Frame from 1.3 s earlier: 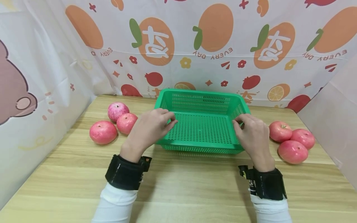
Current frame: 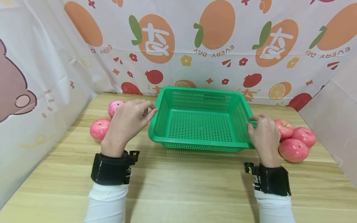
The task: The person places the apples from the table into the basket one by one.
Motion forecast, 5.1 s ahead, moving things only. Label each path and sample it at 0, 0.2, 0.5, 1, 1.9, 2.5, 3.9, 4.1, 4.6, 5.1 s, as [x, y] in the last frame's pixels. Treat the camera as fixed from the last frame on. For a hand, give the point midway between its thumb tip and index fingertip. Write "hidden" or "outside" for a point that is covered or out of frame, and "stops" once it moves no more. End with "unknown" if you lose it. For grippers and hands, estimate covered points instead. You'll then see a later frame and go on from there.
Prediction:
left hand: [145, 111] [144, 112] [144, 112] [140, 107] [134, 107] [132, 108] [128, 116] [128, 117] [128, 119] [129, 122]

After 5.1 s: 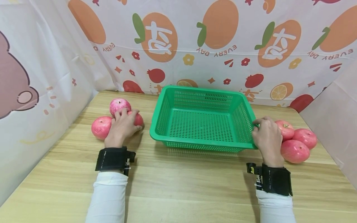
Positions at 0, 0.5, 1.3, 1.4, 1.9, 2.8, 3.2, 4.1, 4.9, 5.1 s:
red apple: [133, 121] [135, 121] [136, 121] [136, 119] [138, 110] [140, 111] [139, 111] [147, 95] [159, 91] [162, 91]
left hand: [130, 120] [131, 122] [131, 120] [131, 118] [131, 109] [132, 109] [132, 109] [138, 95] [150, 90] [153, 89]

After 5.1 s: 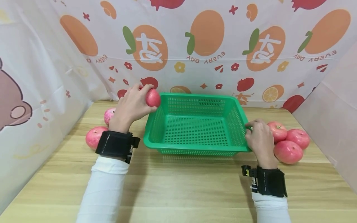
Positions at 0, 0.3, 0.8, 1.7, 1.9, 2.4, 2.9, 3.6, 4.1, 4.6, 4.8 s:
red apple: [152, 98] [155, 97] [160, 95] [168, 96] [168, 97] [172, 98] [172, 102] [171, 105] [173, 107] [173, 110] [174, 111]
left hand: [145, 97] [148, 95] [153, 93] [161, 95] [161, 96] [165, 98] [165, 100] [165, 104] [166, 107] [167, 110] [167, 111]

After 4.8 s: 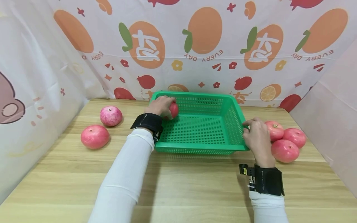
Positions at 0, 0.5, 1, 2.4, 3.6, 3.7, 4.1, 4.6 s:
left hand: [164, 110] [164, 111] [164, 112] [164, 114] [166, 104] [166, 103] [163, 100] [157, 98]

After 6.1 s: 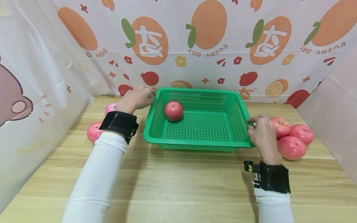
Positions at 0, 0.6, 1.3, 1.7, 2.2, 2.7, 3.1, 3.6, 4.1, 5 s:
left hand: [144, 98] [138, 100] [132, 102] [129, 105] [124, 106] [118, 106] [116, 107] [111, 107] [110, 107] [111, 110]

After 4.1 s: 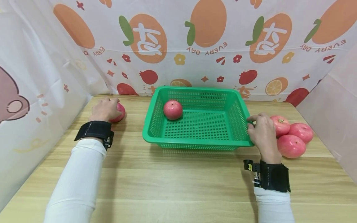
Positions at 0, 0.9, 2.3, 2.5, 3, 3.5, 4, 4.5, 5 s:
mottled pink apple: [115, 112] [116, 112] [119, 98] [121, 95] [125, 92] [130, 88] [135, 84] [140, 82] [145, 80]
left hand: [109, 106] [109, 110] [113, 96] [115, 94] [118, 92] [123, 86] [127, 84] [132, 82] [138, 81]

